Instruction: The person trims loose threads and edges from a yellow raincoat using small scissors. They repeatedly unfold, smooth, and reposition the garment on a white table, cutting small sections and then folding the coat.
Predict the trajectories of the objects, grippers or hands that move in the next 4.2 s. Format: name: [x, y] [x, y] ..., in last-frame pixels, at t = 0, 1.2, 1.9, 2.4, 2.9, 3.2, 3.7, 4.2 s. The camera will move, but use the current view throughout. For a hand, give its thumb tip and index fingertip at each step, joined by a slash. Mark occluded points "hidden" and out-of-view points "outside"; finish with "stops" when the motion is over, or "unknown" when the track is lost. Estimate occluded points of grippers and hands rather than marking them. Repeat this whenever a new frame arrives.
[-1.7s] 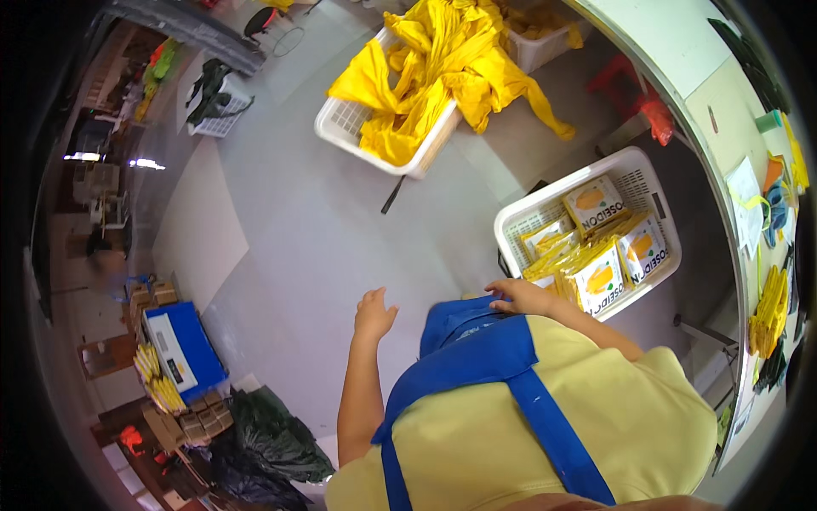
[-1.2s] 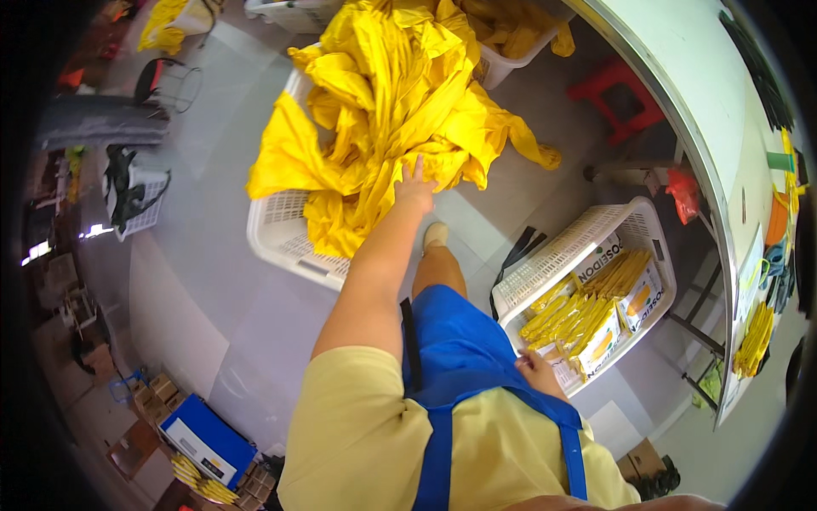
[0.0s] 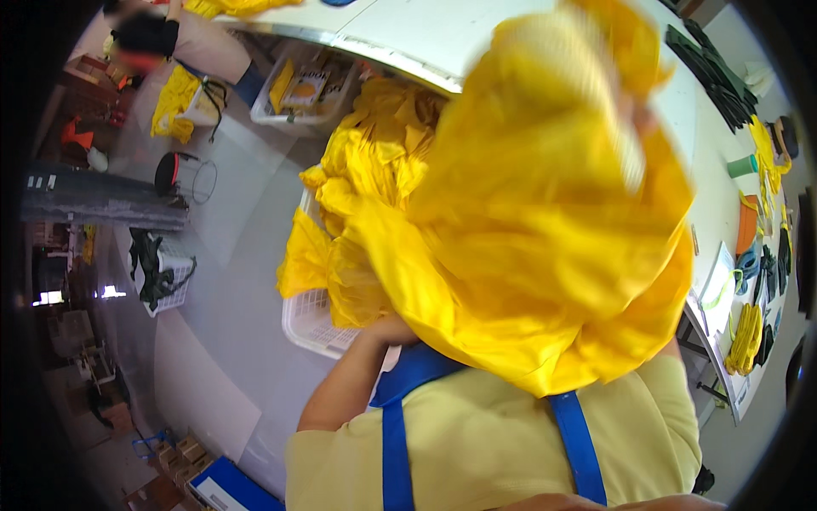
yellow hooded raincoat: [543, 224] [650, 56] [621, 82] [631, 110] [621, 98] [615, 86] [618, 43] [667, 54]
crumpled yellow raincoat: [440, 232] [440, 232] [440, 232] [442, 243] [451, 213] [375, 233] [456, 183] [456, 183]
left hand: [439, 318]/[447, 306] [574, 129]/[582, 92] [503, 123]/[502, 112] [466, 249]/[462, 246] [418, 209]/[421, 196] [302, 256]/[299, 257] [572, 165]/[576, 170] [648, 93]/[651, 93]
right hand: [617, 159]/[588, 108] [633, 159]/[639, 148] [634, 192]/[654, 185] [657, 189]/[668, 187] [653, 187]/[664, 187] [645, 189]/[658, 191] [628, 158]/[629, 161] [657, 124]/[658, 114]

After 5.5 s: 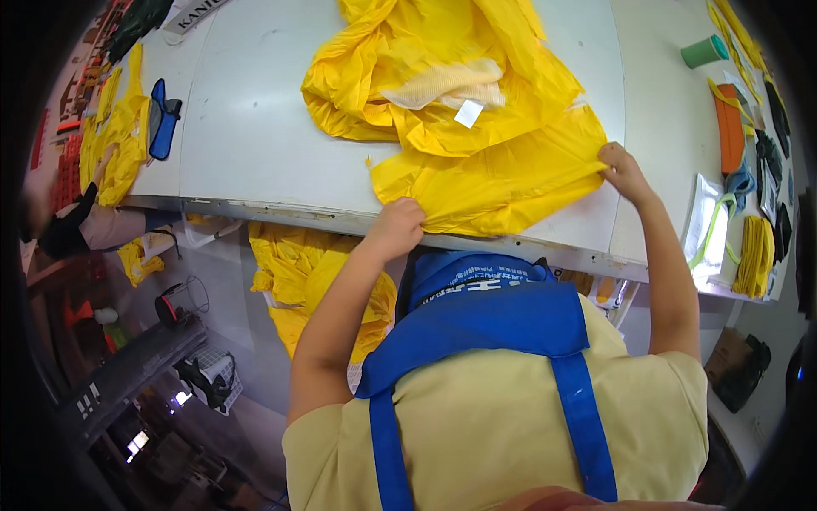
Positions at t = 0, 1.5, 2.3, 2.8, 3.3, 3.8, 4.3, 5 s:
yellow hooded raincoat: [453, 96] [462, 117] [451, 116] [457, 122] [456, 124] [442, 118] stops
left hand: [416, 230]/[423, 214] [403, 232]/[403, 226] [378, 220]/[379, 217] [517, 241]/[527, 209] [474, 215]/[479, 180] [440, 159]/[439, 132] [465, 220]/[451, 187] [498, 204]/[506, 173]
right hand: [597, 171]/[598, 162] [572, 177]/[579, 156] [551, 252]/[556, 249] [597, 145]/[605, 126] [513, 264]/[515, 218] [485, 256]/[478, 218] [472, 261]/[466, 226] [545, 203]/[529, 184]

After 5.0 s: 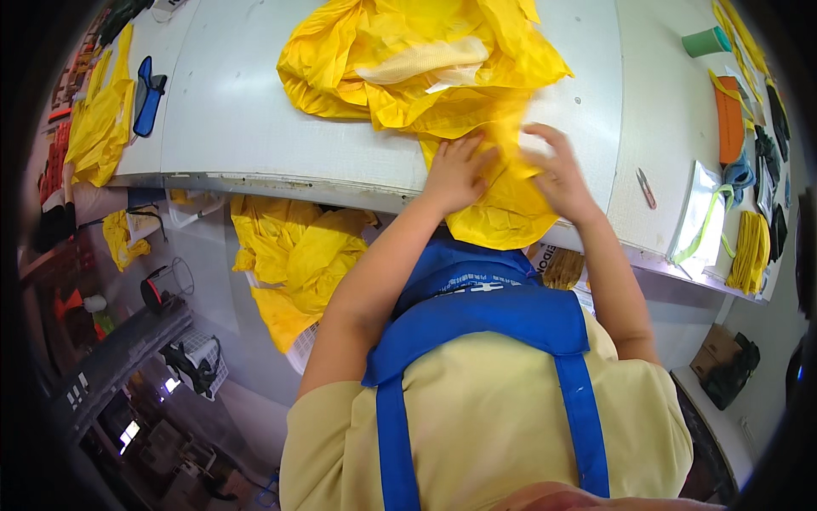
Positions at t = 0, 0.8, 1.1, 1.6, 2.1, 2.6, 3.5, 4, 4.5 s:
yellow hooded raincoat: [434, 77] [431, 68] [427, 57] [425, 47] [418, 41] [419, 35] [415, 28] [414, 49] [420, 56]
left hand: [487, 175]/[497, 143] [492, 191]/[496, 155] [497, 196]/[496, 184] [476, 166]/[470, 163] [476, 153]/[468, 144] [470, 149]/[465, 133] [439, 120]/[435, 104] [409, 149]/[410, 138] [496, 141]/[498, 130]
right hand: [539, 174]/[521, 153] [523, 194]/[516, 178] [508, 157]/[516, 146] [507, 173]/[497, 158] [501, 156]/[490, 139] [499, 135]/[491, 118] [502, 102]/[498, 82] [502, 122]/[500, 106] [532, 117]/[517, 94]

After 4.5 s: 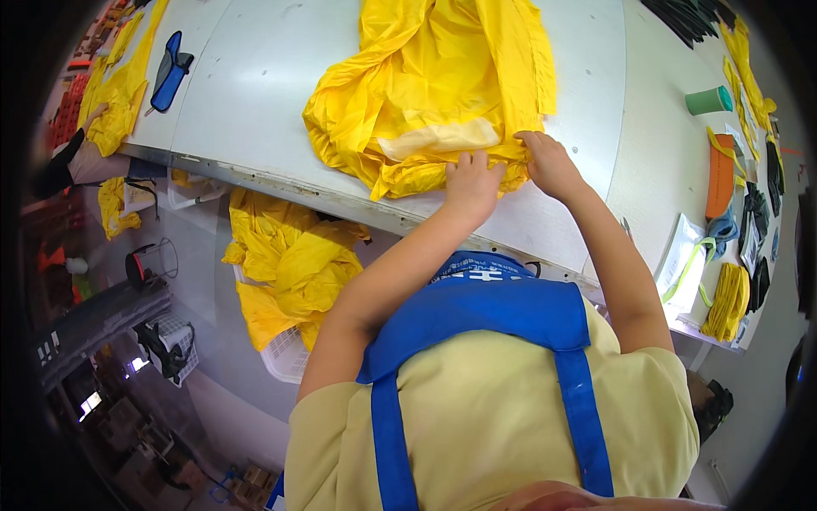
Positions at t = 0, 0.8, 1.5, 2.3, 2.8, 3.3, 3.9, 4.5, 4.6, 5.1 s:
yellow hooded raincoat: [437, 92] [435, 93] [444, 81] [473, 90] [478, 97] [479, 111] [492, 99] [496, 92] stops
small thread scissors: [627, 229] [627, 229] [627, 229] [627, 229] [627, 229] [627, 229] [626, 232] [566, 193] stops
left hand: [493, 180]/[496, 169] [492, 171]/[489, 173] [474, 130]/[450, 83] [538, 211]/[509, 150] [514, 192]/[527, 167] [511, 197]/[530, 203] [530, 180]/[534, 185] [527, 169]/[534, 172] stops
right hand: [528, 161]/[518, 139] [527, 168]/[530, 158] [578, 113]/[598, 98] [562, 160]/[540, 172] [541, 197]/[540, 178] [561, 192]/[533, 191] [623, 235]/[630, 227] [562, 212]/[579, 186] stops

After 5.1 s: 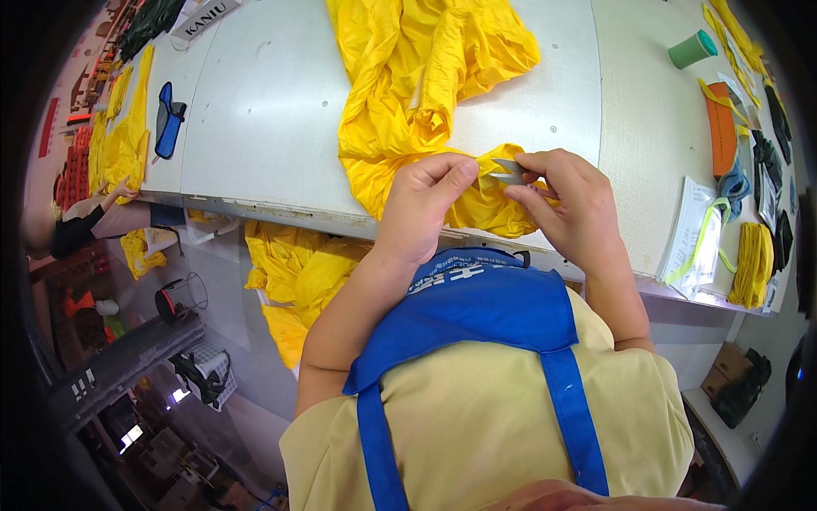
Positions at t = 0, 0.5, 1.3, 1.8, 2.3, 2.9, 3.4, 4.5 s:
yellow hooded raincoat: [419, 89] [420, 88] [414, 96] [412, 98] [414, 96] [417, 94] [439, 99] [435, 112]
small thread scissors: [517, 175] [518, 176] [527, 164] [546, 173] [538, 226] [513, 181] [618, 193] [500, 8]
left hand: [470, 166]/[481, 165] [471, 165]/[482, 165] [462, 173]/[476, 178] [465, 194]/[477, 176] [473, 179]/[487, 173] [469, 177]/[488, 174] [374, 138]/[346, 127] [356, 82]/[355, 53]
right hand: [511, 192]/[527, 166] [515, 192]/[529, 169] [509, 174]/[501, 186] [519, 185]/[514, 176] [515, 235]/[517, 203] [525, 193]/[526, 160] [609, 199]/[606, 186] [496, 23]/[502, 10]

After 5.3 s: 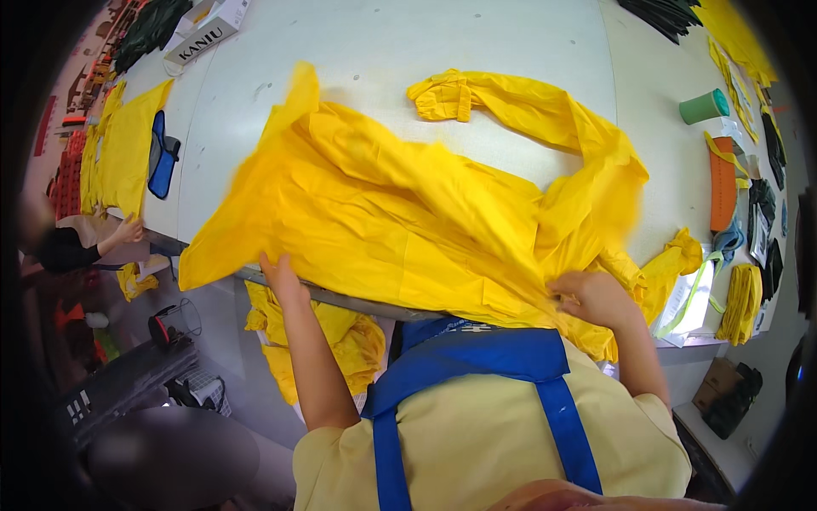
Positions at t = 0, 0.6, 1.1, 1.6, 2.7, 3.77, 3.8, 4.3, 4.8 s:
yellow hooded raincoat: [434, 224] [423, 224] [443, 250] [452, 288] [445, 300] [451, 299] [450, 297] [451, 295] [471, 311]
small thread scissors: [558, 298] [458, 85] [614, 239] [605, 298] [566, 354] [644, 234] [640, 224] [613, 221] [622, 308]
left hand: [285, 253]/[263, 244] [414, 234]/[388, 198] [540, 271]/[548, 221] [552, 321]/[561, 278] [536, 322]/[539, 299] [546, 271]/[541, 242] [547, 268]/[546, 244] [535, 260]/[554, 256] [532, 269]/[546, 247]
right hand: [575, 290]/[567, 283] [456, 94]/[464, 93] [587, 260]/[590, 242] [595, 305]/[589, 290] [554, 357]/[568, 334] [595, 245]/[597, 233] [600, 236]/[600, 228] [599, 227]/[587, 221] [597, 304]/[625, 282]

